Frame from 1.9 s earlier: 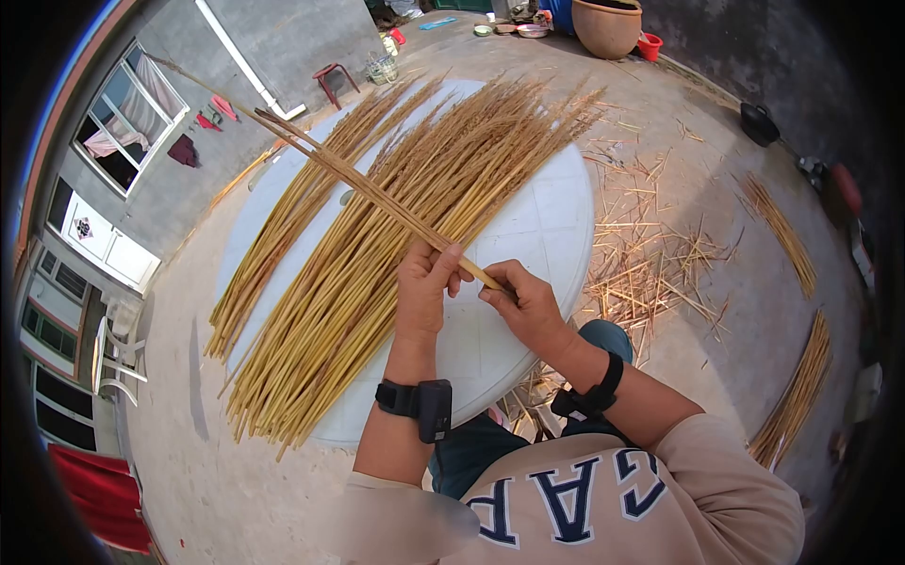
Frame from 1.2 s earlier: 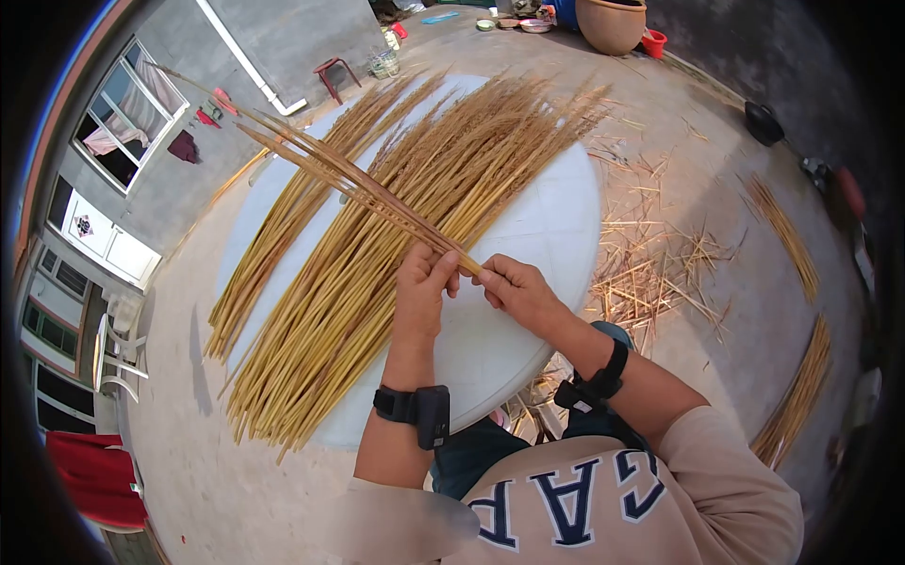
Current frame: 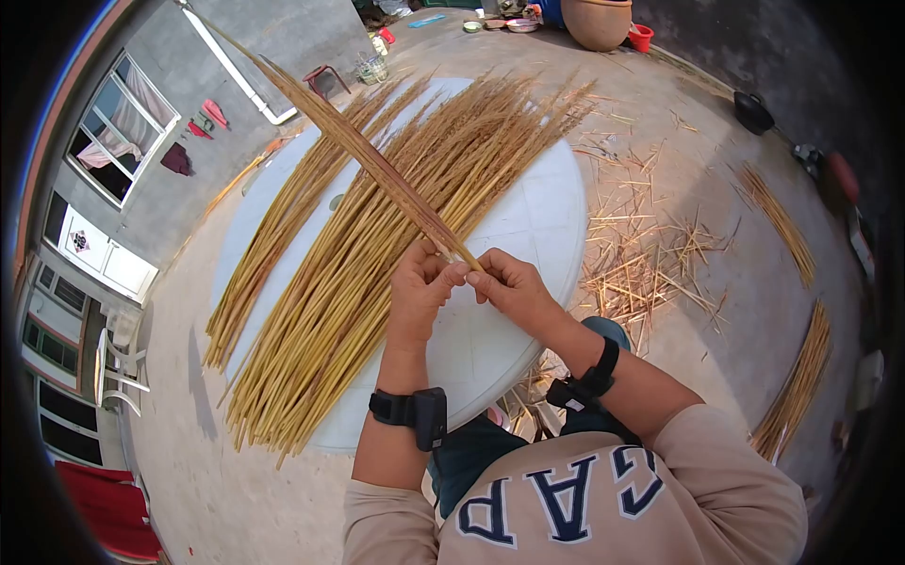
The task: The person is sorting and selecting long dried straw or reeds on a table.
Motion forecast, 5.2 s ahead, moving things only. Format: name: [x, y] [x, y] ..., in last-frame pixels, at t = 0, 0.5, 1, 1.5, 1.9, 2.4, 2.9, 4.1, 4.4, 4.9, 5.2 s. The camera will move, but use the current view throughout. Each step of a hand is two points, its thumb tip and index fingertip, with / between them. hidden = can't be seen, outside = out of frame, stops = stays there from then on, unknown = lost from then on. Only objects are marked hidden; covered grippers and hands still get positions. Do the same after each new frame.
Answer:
long dried reed stalk: [351, 137] [339, 190] [350, 141] [416, 122] [336, 163] [333, 163] [333, 163] [447, 128] [385, 148] [361, 138] [331, 170]
reddish-brown reed husks: [361, 158] [340, 196] [336, 186] [337, 214] [351, 198] [356, 199] [355, 196] [292, 247] [414, 157] [530, 213] [530, 213]
left hand: [459, 260]/[450, 251] [450, 260]/[452, 257] [453, 259]/[456, 254] [402, 257]/[406, 257] [450, 257]/[449, 254] [444, 256]/[444, 258] [445, 257]/[447, 259] [413, 256]/[417, 260] [485, 250]/[486, 258] [409, 228]/[412, 217] [426, 234]/[431, 234]
right hand: [473, 271]/[476, 279] [471, 276]/[472, 282] [483, 260]/[477, 267] [499, 245]/[489, 256] [473, 278]/[477, 274] [470, 281]/[468, 295] [469, 281]/[470, 295] [500, 247]/[489, 265] [481, 263]/[476, 281] [477, 265]/[474, 287] [477, 267]/[468, 292]

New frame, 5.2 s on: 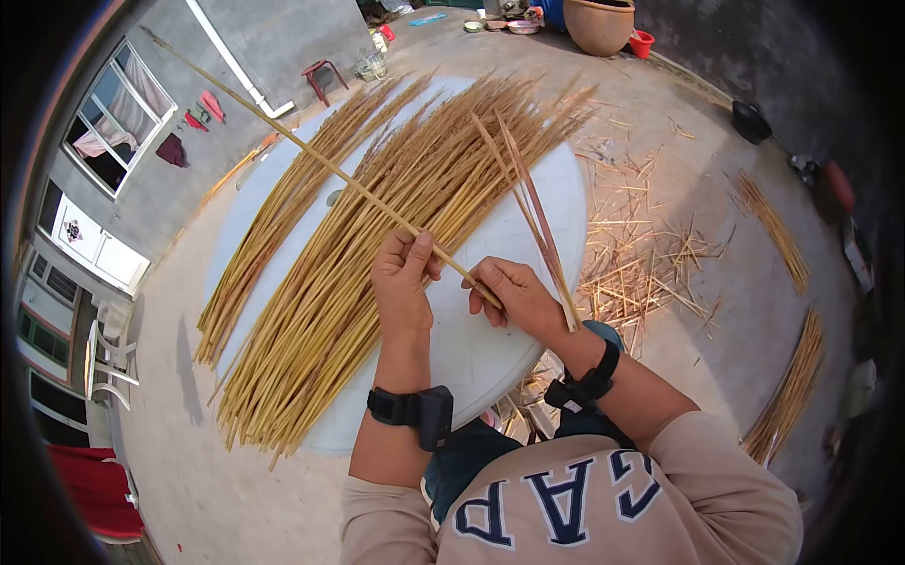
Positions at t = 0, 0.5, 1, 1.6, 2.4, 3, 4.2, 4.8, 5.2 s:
long dried reed stalk: [332, 167] [318, 184] [378, 163] [393, 136] [278, 191] [280, 230] hidden hidden hidden
reddish-brown reed husks: [532, 215] [532, 215] [532, 215] [532, 215] [532, 215] [536, 169] hidden hidden hidden
left hand: [428, 236]/[432, 235] [413, 234]/[418, 240] [408, 236]/[420, 236] [439, 245]/[435, 247] [243, 377]/[237, 374] [248, 396]/[242, 392] [240, 394]/[241, 391] [231, 399]/[229, 390] [211, 340]/[208, 332]
right hand: [479, 269]/[468, 295] [476, 277]/[466, 295] [482, 272]/[478, 278] [508, 246]/[506, 224] [495, 260]/[485, 253] [580, 228]/[591, 215] [460, 316]/[453, 292] [460, 318]/[454, 298] [460, 319]/[451, 300]

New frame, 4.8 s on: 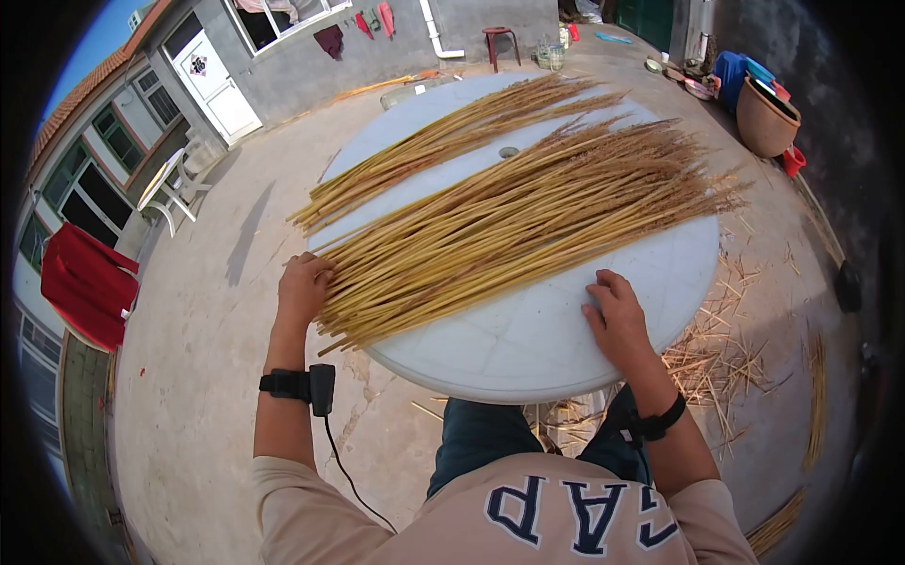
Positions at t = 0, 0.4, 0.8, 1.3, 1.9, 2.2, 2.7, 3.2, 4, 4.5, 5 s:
long dried reed stalk: hidden hidden hidden hidden [490, 106] [499, 110] [494, 53] [611, 121] [559, 134] [554, 128] [564, 129]
left hand: [322, 269]/[324, 260] [338, 205]/[338, 197] [365, 214]/[366, 196] [368, 186]/[368, 183] [330, 180]/[332, 192] [348, 194]/[351, 204] [446, 161]/[459, 164] [617, 220]/[620, 213] [584, 226]/[596, 222] [585, 228]/[598, 227] [609, 225]/[606, 236]
right hand: [589, 310]/[594, 290] [588, 311]/[592, 290] [590, 310]/[594, 288] [591, 310]/[596, 289] [590, 309]/[596, 291] [589, 310]/[595, 292] [588, 306]/[595, 288] [610, 293]/[604, 294] [606, 299]/[613, 300] [614, 297]/[611, 305] [615, 294]/[613, 303]

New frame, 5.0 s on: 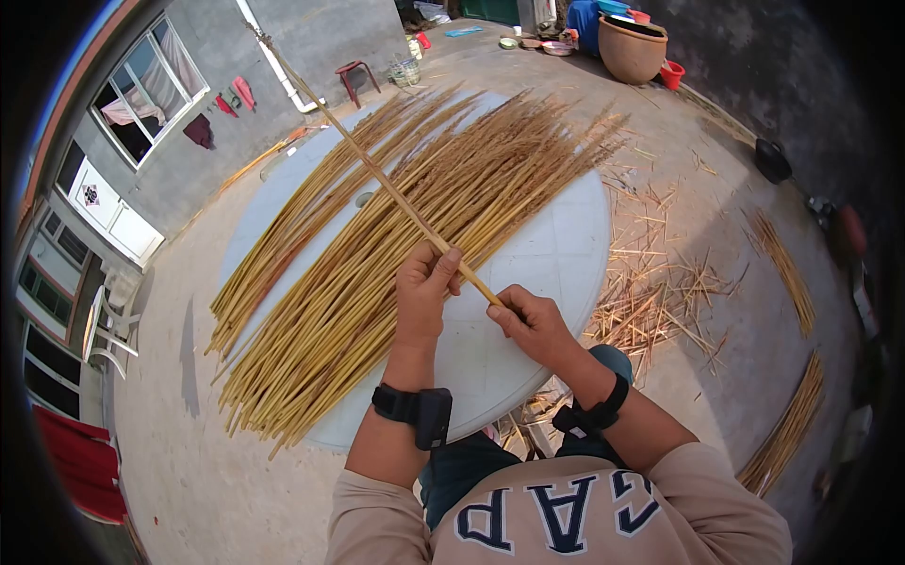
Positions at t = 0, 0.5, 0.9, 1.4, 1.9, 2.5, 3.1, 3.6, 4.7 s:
long dried reed stalk: [376, 171] [369, 164] [472, 139] [384, 142] [369, 154] [370, 157] [349, 177] [356, 169] [491, 140]
thin reed husk strip: hidden hidden [408, 244] [430, 199] [415, 195] [415, 194] [405, 211] [414, 198] [447, 199]
left hand: [455, 247]/[459, 257] [454, 251]/[461, 264] [463, 260]/[468, 267] [502, 280]/[503, 270] [465, 254]/[479, 255] [466, 257]/[484, 251] [448, 252]/[460, 260] [447, 254]/[465, 252] [489, 281]/[496, 288]
right hand: [493, 308]/[499, 315] [507, 300]/[506, 316] [540, 269]/[525, 287] [514, 291]/[504, 308] [505, 299]/[503, 306] [509, 298]/[505, 310] [504, 301]/[507, 304] [514, 292]/[510, 313] [533, 270]/[522, 291]

